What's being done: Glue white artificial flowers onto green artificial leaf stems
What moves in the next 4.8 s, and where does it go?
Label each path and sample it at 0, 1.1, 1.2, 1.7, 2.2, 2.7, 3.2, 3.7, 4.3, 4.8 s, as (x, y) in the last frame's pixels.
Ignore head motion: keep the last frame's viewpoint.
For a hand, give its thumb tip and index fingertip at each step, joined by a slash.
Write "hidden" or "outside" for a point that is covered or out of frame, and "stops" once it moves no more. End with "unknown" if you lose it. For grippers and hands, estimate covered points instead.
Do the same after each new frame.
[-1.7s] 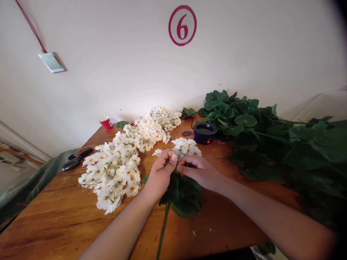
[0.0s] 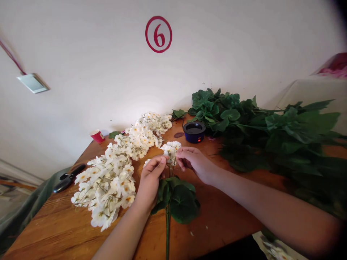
left hand: (165, 159)/(168, 158) (155, 156)/(160, 164) (153, 155)/(158, 168) (156, 155)/(161, 159) (161, 158)/(163, 156) (157, 155)/(163, 156) (161, 158)/(163, 154) (164, 159)/(169, 156) (168, 161)/(171, 157) (170, 161)/(174, 158)
right hand: (176, 155)/(182, 163) (174, 157)/(175, 166) (173, 157)/(176, 167) (173, 158)/(176, 168) (172, 160)/(174, 170) (171, 161)/(174, 170) (170, 163)/(173, 173) (171, 160)/(166, 164) (170, 164)/(173, 173) (169, 166)/(173, 174)

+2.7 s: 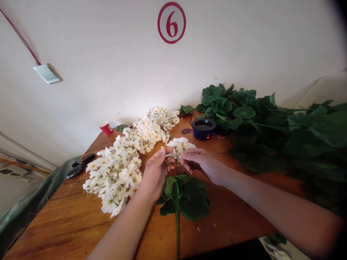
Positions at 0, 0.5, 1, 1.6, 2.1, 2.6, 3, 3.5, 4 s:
left hand: (167, 148)/(173, 150) (171, 152)/(172, 149) (174, 153)/(178, 151) (178, 155)/(181, 152) (180, 155)/(184, 153) (171, 153)/(185, 150) (169, 151)/(186, 151) (164, 149)/(173, 142) (186, 163)/(185, 151)
right hand: (181, 155)/(184, 165) (180, 157)/(182, 168) (181, 155)/(175, 158) (180, 158)/(183, 168) (179, 160)/(182, 168) (180, 155)/(185, 165) (180, 156)/(183, 165) (181, 155)/(185, 166) (181, 153)/(180, 163)

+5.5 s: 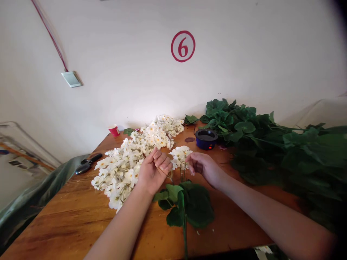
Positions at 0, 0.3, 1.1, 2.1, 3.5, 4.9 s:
green artificial leaf stem: (186, 204) (184, 204) (188, 189) (197, 191) stops
left hand: (158, 147)/(155, 160) (151, 146)/(152, 161) (152, 160)/(148, 178) (182, 165)/(173, 178) (188, 166)/(180, 180) (187, 165)/(183, 179)
right hand: (191, 155)/(186, 163) (182, 173)/(178, 174) (184, 164)/(180, 160) (188, 172)/(185, 168) (192, 170)/(193, 173) (190, 166)/(190, 168)

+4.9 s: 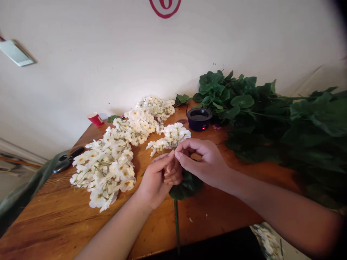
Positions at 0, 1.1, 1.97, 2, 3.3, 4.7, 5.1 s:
left hand: (174, 154)/(169, 171) (175, 153)/(170, 171) (172, 154)/(165, 175) (173, 155)/(165, 176) (175, 159)/(168, 179) (167, 179)/(166, 187) (170, 175)/(171, 180)
right hand: (177, 156)/(177, 157) (178, 157)/(177, 158) (177, 163)/(177, 161) (177, 163)/(177, 161) (179, 164)/(179, 164) (174, 183)/(174, 178) (172, 182)/(175, 177)

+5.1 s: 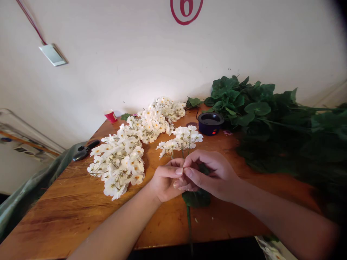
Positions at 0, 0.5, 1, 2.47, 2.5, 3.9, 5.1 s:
left hand: (183, 171)/(182, 177) (184, 169)/(180, 174) (185, 168)/(180, 173) (185, 167)/(182, 172) (186, 167)/(182, 172) (186, 168)/(182, 174) (190, 164)/(184, 174)
right hand: (184, 178)/(186, 174) (186, 173)/(190, 175) (186, 170)/(189, 171) (187, 169)/(189, 170) (187, 168)/(189, 170) (186, 172)/(191, 171) (188, 168)/(193, 168)

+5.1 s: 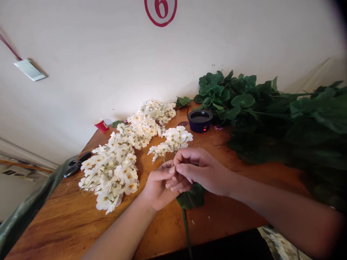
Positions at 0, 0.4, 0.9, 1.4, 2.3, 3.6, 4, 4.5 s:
left hand: (177, 169)/(173, 179) (177, 167)/(175, 174) (177, 167)/(173, 174) (177, 167)/(175, 178) (178, 163)/(174, 172) (175, 161)/(174, 168) (172, 163)/(169, 177) (172, 162)/(167, 172)
right hand: (174, 173)/(180, 172) (180, 170)/(181, 171) (179, 169)/(181, 170) (179, 166)/(183, 169) (179, 166)/(180, 166) (176, 163)/(178, 166) (173, 162)/(177, 169) (171, 163)/(175, 167)

